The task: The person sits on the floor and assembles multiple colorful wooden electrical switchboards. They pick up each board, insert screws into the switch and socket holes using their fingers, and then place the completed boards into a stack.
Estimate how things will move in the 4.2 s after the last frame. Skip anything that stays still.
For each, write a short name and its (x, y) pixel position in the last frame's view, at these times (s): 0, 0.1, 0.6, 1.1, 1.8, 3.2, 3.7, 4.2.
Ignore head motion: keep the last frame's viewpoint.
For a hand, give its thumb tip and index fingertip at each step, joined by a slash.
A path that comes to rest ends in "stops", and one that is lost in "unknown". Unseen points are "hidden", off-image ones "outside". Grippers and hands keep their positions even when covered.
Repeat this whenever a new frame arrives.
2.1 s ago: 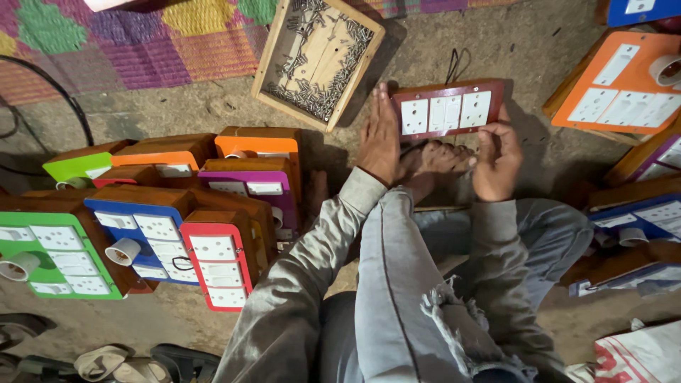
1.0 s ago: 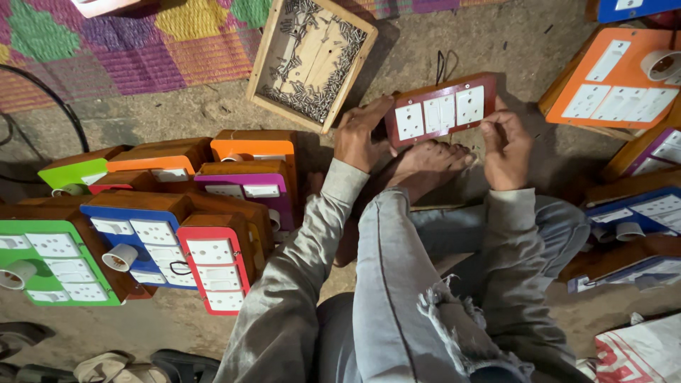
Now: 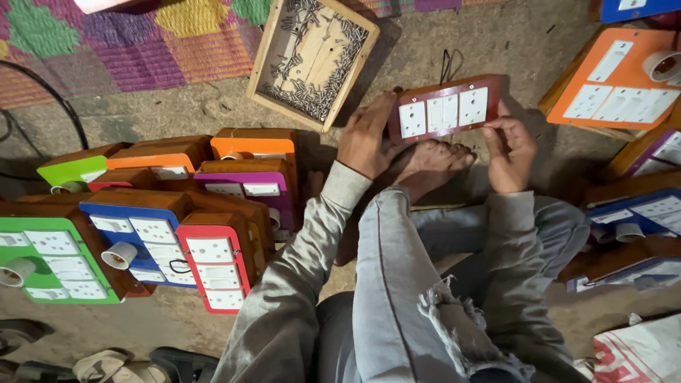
right hand: (485, 130)/(489, 127) (481, 133)/(485, 128) (470, 131)/(474, 128) (468, 130)/(476, 126) (461, 130)/(468, 130) (473, 123)/(463, 132) (459, 130)/(475, 126) (472, 125)/(464, 131)

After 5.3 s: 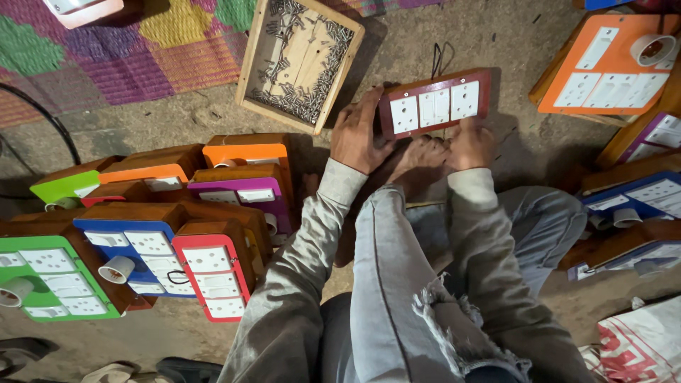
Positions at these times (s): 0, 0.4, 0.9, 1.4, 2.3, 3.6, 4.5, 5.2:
right hand: (469, 115)/(459, 130) (472, 119)/(462, 133) (471, 141)/(488, 109) (457, 131)/(489, 109) (462, 127)/(479, 106) (431, 137)/(487, 81) (436, 133)/(462, 87) (441, 133)/(462, 88)

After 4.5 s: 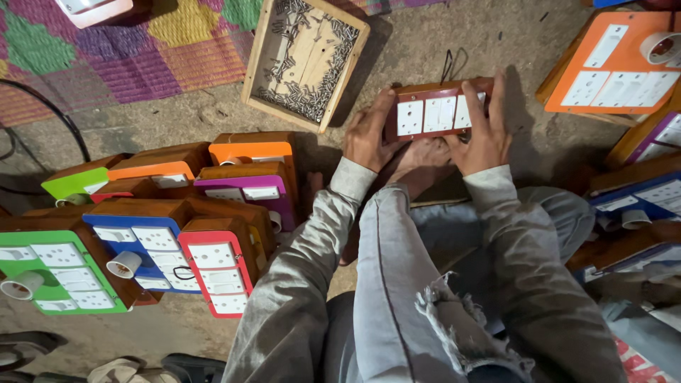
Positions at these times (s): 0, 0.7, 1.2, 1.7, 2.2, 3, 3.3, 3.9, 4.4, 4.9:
left hand: (406, 140)/(390, 92) (404, 142)/(391, 92) (389, 144)/(392, 94) (388, 143)/(391, 93) (386, 144)/(390, 92) (397, 148)/(391, 95) (408, 149)/(389, 93) (419, 100)/(397, 95) (414, 102)/(399, 98) (416, 104)/(404, 95)
right hand: (443, 132)/(468, 85) (448, 132)/(469, 86) (457, 138)/(467, 83) (453, 139)/(493, 69) (452, 140)/(494, 69) (453, 137)/(493, 71) (449, 143)/(498, 80) (457, 140)/(497, 86) (460, 139)/(495, 87) (467, 132)/(490, 81)

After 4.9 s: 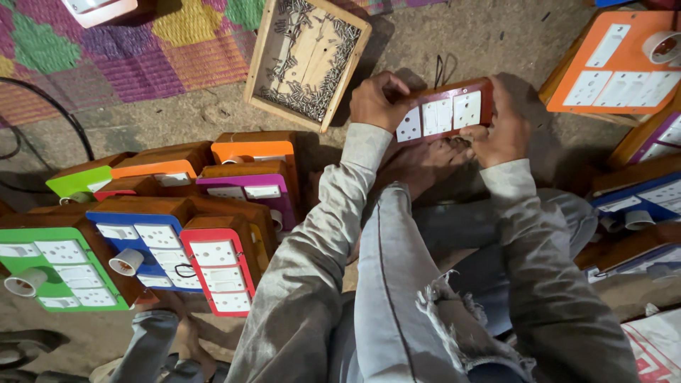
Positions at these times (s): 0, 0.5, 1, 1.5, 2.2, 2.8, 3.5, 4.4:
maroon wooden switchboard: (438, 114) (435, 114) (436, 113) (435, 112) (436, 111) (432, 108) (223, 231) (129, 282)
left hand: (415, 101)/(403, 93) (409, 107)/(394, 91) (405, 103)/(392, 91) (386, 87)/(385, 83) (424, 129)/(407, 84) (434, 128)/(432, 98) (223, 297)/(123, 264) (167, 305)/(82, 294)
right hand: (466, 130)/(489, 79) (465, 130)/(465, 90) (467, 135)/(461, 89) (457, 143)/(501, 97) (457, 156)/(460, 146) (401, 183)/(400, 170) (392, 170)/(388, 152) (392, 187)/(379, 175)

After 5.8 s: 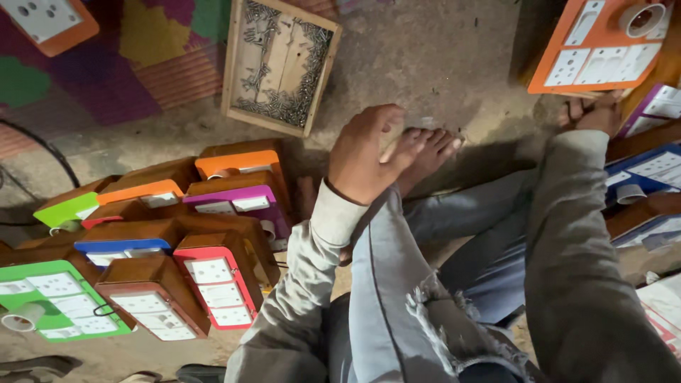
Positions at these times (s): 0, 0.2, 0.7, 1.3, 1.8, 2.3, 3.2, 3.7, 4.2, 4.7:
orange switchboard with bulb holder: (604, 45) (588, 46) (516, 57) (392, 69) (388, 69) (397, 87) (403, 87) (394, 86) (394, 88) (395, 96)
left hand: (416, 144)/(400, 111) (407, 148)/(392, 112) (399, 141)/(377, 105) (394, 130)/(320, 82) (396, 133)/(327, 78) (396, 130)/(335, 72) (397, 99)/(339, 43) (431, 96)/(415, 20) (423, 81)/(423, 27) (424, 92)/(429, 46)
right hand: (633, 80)/(610, 76) (607, 82)/(597, 85) (529, 106)/(526, 111) (459, 93)/(468, 70) (417, 37)/outside (439, 68)/(449, 27) (447, 68)/(462, 38) (456, 81)/(461, 28) (452, 72)/(465, 33) (454, 68)/(470, 38)

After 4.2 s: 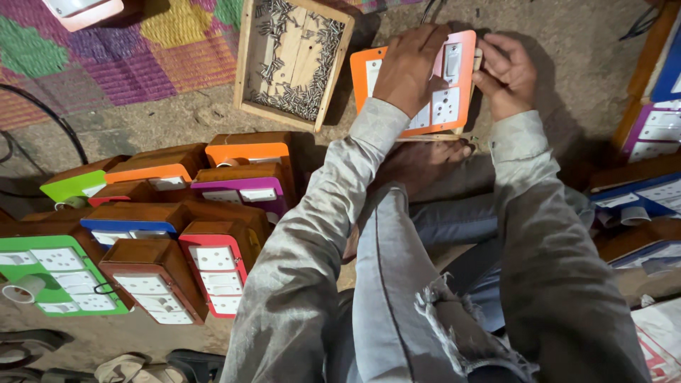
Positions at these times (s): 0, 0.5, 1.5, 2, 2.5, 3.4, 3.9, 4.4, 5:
left hand: (444, 83)/(450, 27) (444, 94)/(455, 47) (402, 154)/(348, 98) (378, 110)/(373, 46) (389, 129)/(372, 50) (397, 131)/(368, 57) (385, 126)/(368, 58) (377, 120)/(367, 53) (376, 121)/(368, 54)
right hand: (474, 77)/(491, 37) (476, 72)/(495, 43) (431, 124)/(471, 76) (425, 140)/(458, 61) (440, 131)/(435, 51) (437, 134)/(433, 54) (426, 119)/(427, 50) (295, 96)/(280, 79) (294, 102)/(288, 92)

